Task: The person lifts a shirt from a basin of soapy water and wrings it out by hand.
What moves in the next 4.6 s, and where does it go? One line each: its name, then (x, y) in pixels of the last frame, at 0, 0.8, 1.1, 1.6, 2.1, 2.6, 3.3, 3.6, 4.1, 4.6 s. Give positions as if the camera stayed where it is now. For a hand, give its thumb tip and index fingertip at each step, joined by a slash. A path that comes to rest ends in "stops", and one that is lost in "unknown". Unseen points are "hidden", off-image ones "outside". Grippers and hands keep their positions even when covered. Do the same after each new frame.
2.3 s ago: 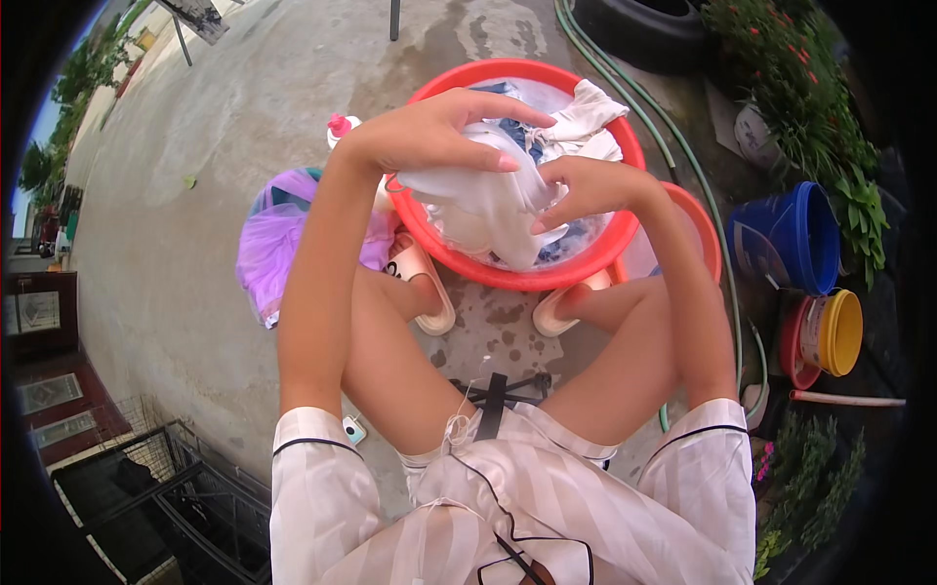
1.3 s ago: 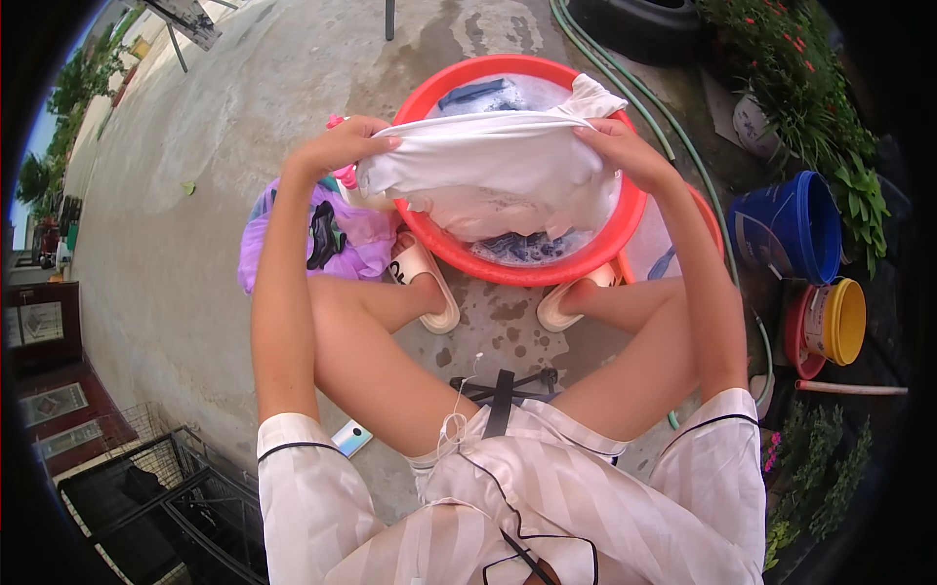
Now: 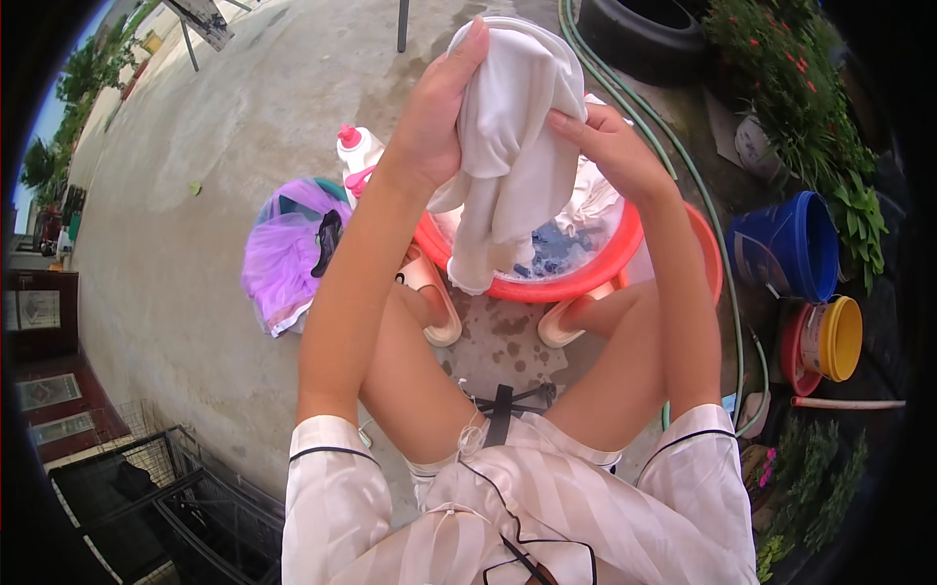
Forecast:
wet white shirt: (509, 139) (565, 137) (564, 150) (574, 128) (539, 135) (615, 116) (615, 148) (604, 139) (576, 115) (576, 133)
left hand: (469, 25)/(521, 43) (548, 50)/(572, 59) (549, 51)/(579, 72) (565, 53)/(590, 68) (490, 23)/(520, 51) (580, 138)/(578, 126) (614, 143)/(613, 124) (612, 103)/(614, 100) (538, 36)/(559, 28) (575, 67)/(569, 68)
right hand: (547, 120)/(530, 111) (578, 32)/(573, 67) (585, 34)/(577, 70) (607, 30)/(605, 74) (575, 98)/(568, 96) (665, 44)/(651, 31) (686, 57)/(664, 34) (628, 60)/(624, 43) (606, 67)/(598, 50) (619, 52)/(602, 52)

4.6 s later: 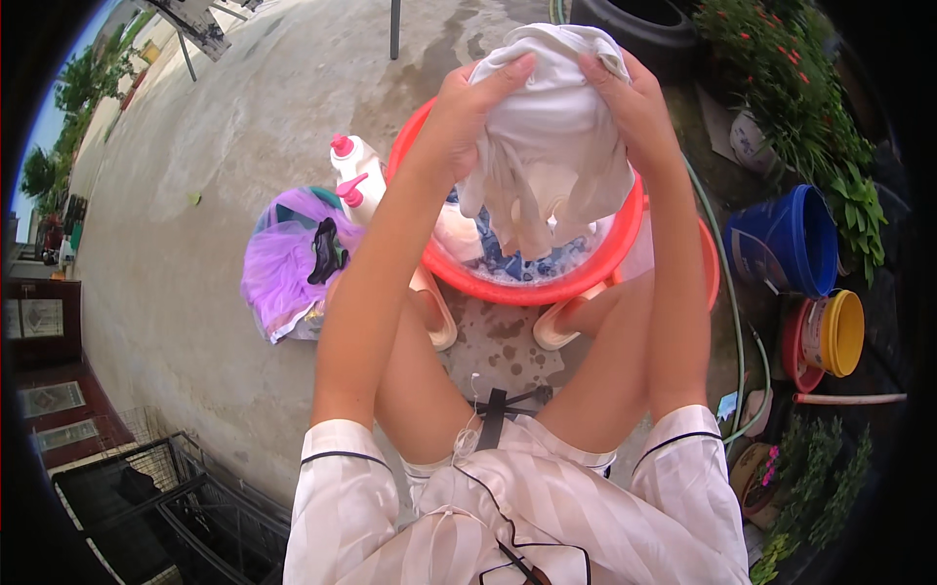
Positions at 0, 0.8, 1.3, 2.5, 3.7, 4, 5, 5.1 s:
wet white shirt: (549, 135) (509, 82) (514, 142) (460, 101) (504, 129) (469, 172) (504, 156) (539, 103)
left hand: (542, 69)/(540, 71) (420, 16)/(457, 18) (428, 10)/(464, 18) (450, 45)/(490, 44) (480, 70)/(505, 77) (445, 51)/(458, 78) (491, 50)/(489, 67) (546, 72)/(532, 84)
right hand: (588, 51)/(574, 53) (585, 80)/(570, 81) (539, 139)/(536, 118) (444, 131)/(490, 128) (499, 59)/(509, 75) (473, 88)/(472, 102) (525, 72)/(500, 74) (549, 61)/(528, 70)

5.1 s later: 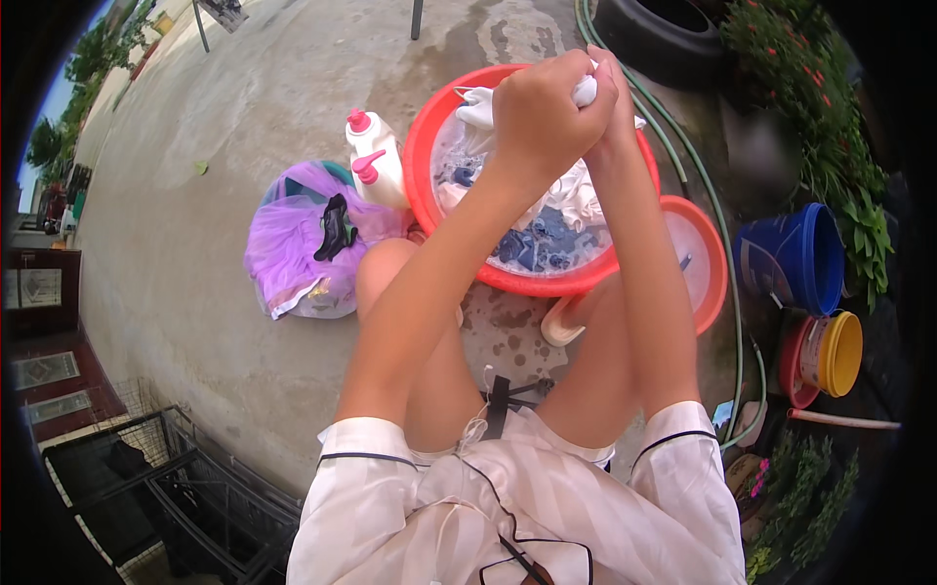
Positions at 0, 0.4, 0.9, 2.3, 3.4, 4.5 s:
wet white shirt: (583, 94) (545, 142) (543, 152) (599, 113) (572, 92) (528, 136)
left hand: (596, 64)/(579, 74) (547, 45)/(532, 60) (556, 55)/(538, 73) (595, 69)/(576, 83) (574, 57)/(553, 70) (522, 31)/(509, 49)
right hand: (595, 53)/(573, 59) (569, 56)/(545, 59) (569, 58)/(550, 63) (589, 69)/(562, 69) (572, 55)/(549, 58) (565, 73)/(541, 73)

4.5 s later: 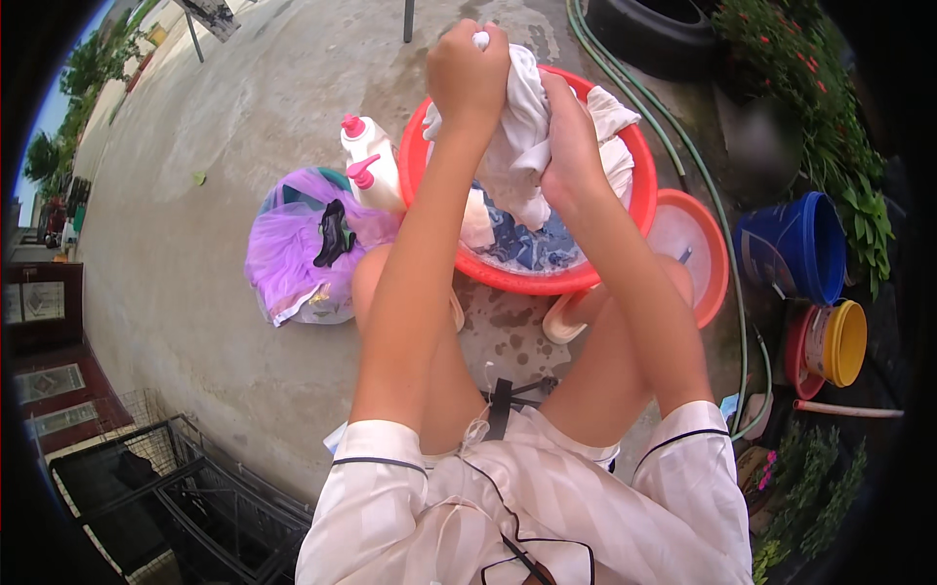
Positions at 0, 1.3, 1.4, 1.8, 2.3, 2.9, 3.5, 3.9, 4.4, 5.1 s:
wet white shirt: (521, 135) (530, 143) (526, 145) (579, 87) (544, 148) (557, 140) (548, 145) (596, 98) (533, 145) (520, 141)
left hand: (511, 29)/(499, 47) (524, 41)/(510, 51) (522, 35)/(505, 43) (607, 64)/(577, 76) (549, 40)/(534, 57) (562, 50)/(544, 63) (575, 58)/(551, 65) (616, 73)/(587, 80) (542, 34)/(529, 56) (526, 21)/(514, 45)
right hand: (556, 69)/(532, 71) (556, 84)/(531, 81) (553, 85)/(528, 81) (589, 61)/(558, 62) (568, 79)/(543, 76) (579, 67)/(558, 68) (566, 64)/(545, 66) (586, 65)/(562, 66) (553, 71)/(532, 74) (542, 66)/(521, 70)

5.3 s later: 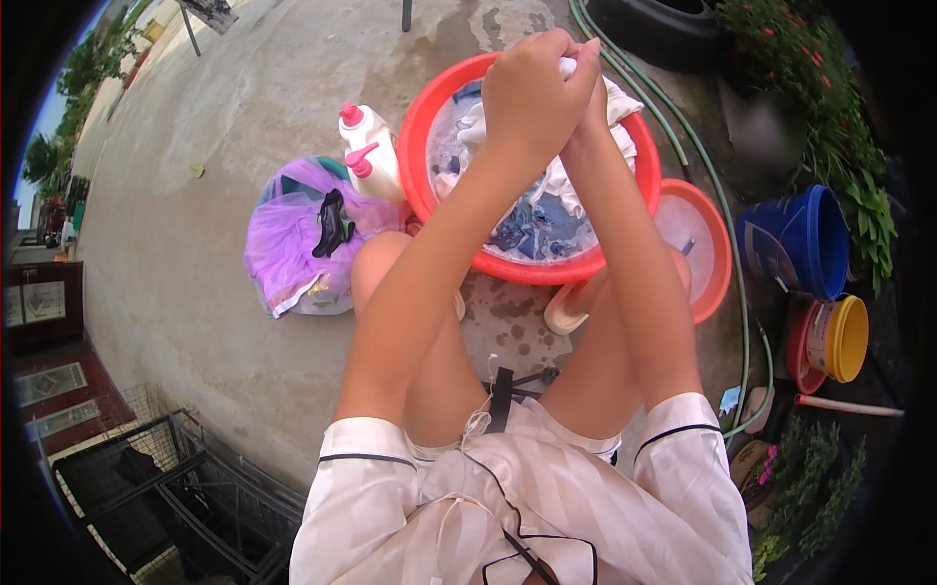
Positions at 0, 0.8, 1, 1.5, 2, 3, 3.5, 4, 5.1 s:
wet white shirt: (567, 70) (584, 83) (536, 157) (577, 95) (524, 129) (547, 150) (523, 125) (586, 75) (511, 128)
left hand: (594, 45)/(565, 57) (600, 62)/(575, 70) (560, 38)/(540, 53) (579, 45)/(559, 57) (525, 13)/(514, 34) (567, 32)/(551, 46) (524, 19)/(517, 37) (601, 57)/(580, 63) (494, 9)/(485, 27)
right hand: (568, 45)/(541, 50) (570, 56)/(541, 58) (552, 55)/(529, 60) (571, 58)/(535, 59) (551, 62)/(528, 65) (572, 59)/(549, 64) (551, 54)/(535, 59) (584, 49)/(561, 53) (535, 54)/(519, 63)

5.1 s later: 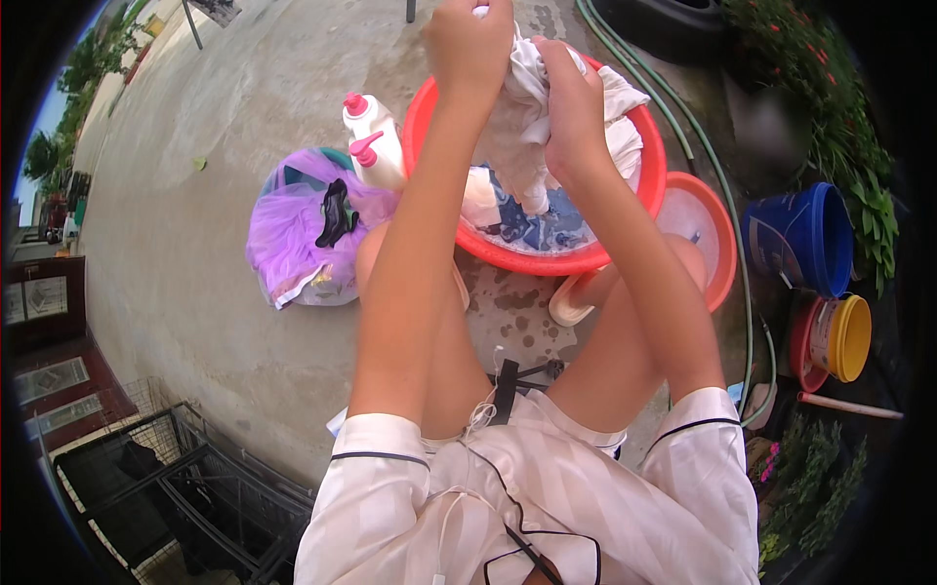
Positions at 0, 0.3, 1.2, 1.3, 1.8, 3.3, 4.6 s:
wet white shirt: (520, 114) (570, 47) (593, 60) (616, 82) (531, 131) (528, 118) (546, 161)
left hand: outside/(493, 14) (595, 26)/(573, 38) (610, 44)/(589, 53) (631, 61)/(608, 68) (535, 6)/(524, 25) (525, 15)/(516, 34) (576, 48)/(557, 62)
right hand: (544, 40)/(528, 49) (576, 41)/(551, 41) (583, 43)/(554, 45) (589, 43)/(558, 46) (557, 57)/(542, 63) (560, 45)/(545, 57) (566, 43)/(554, 53)

